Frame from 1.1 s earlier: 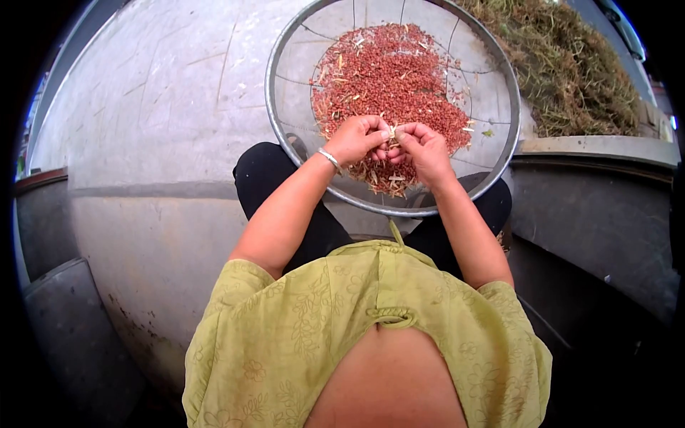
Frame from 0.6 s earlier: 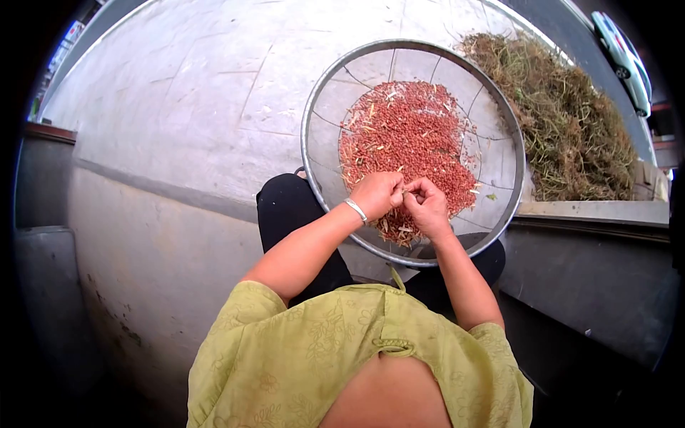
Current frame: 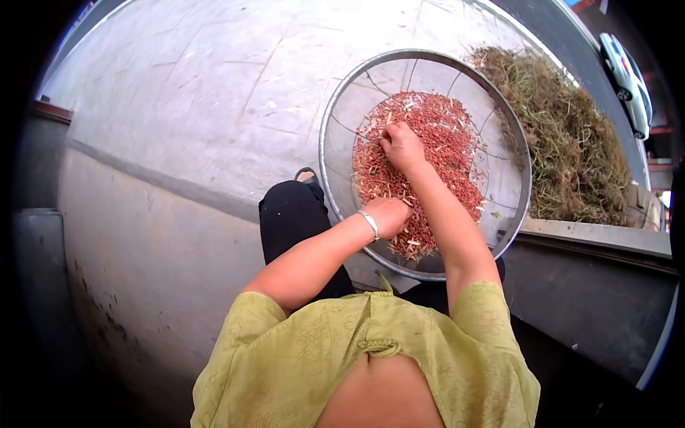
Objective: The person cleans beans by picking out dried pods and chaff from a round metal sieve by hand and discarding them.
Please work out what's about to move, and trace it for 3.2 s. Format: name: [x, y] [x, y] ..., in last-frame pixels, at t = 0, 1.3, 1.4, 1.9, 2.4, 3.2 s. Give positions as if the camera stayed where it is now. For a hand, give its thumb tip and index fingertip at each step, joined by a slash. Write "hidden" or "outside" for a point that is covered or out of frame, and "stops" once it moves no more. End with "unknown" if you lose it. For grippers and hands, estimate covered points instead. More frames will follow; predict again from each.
left hand: [403, 223]/[399, 220] [383, 174]/[394, 164] [379, 173]/[388, 162] [366, 157]/[373, 146] [344, 173]/[333, 139] [339, 201]/[324, 161]
right hand: [385, 139]/[386, 134] [460, 251]/[458, 245] [454, 253]/[452, 248] [402, 210]/[396, 191] [512, 217]/[525, 203] [500, 224]/[504, 213]

